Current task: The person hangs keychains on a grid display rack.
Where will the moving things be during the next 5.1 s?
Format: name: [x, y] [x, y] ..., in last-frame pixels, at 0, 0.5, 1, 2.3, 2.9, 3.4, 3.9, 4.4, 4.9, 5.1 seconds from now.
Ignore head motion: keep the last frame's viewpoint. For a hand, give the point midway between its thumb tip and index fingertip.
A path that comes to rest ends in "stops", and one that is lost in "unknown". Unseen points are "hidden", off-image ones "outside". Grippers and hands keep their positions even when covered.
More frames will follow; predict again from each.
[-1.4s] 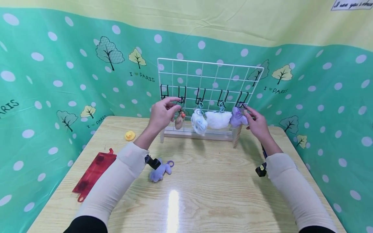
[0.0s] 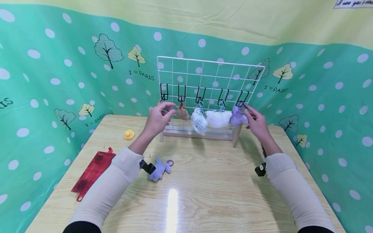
purple plush keychain: [159, 170] [159, 170] [159, 170] [159, 170] [159, 171] [158, 172] [159, 170] [163, 165] [167, 152] [166, 149]
left hand: [173, 108] [167, 120] [168, 137] [170, 163] [168, 164] [167, 164] [167, 157] [166, 152] [164, 142] [163, 137]

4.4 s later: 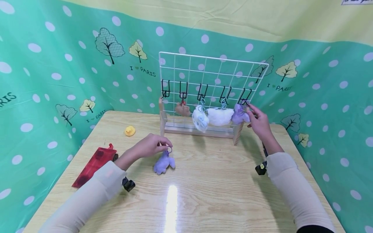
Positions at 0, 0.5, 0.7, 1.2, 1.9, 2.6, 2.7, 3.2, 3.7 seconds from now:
purple plush keychain: [164, 162] [167, 150] [167, 147] [165, 138] [163, 124] [166, 115] [166, 114] [165, 111] [165, 110]
left hand: [167, 149] [164, 139] [164, 135] [161, 126] [159, 109] [159, 98] [159, 97] [158, 96] [151, 99]

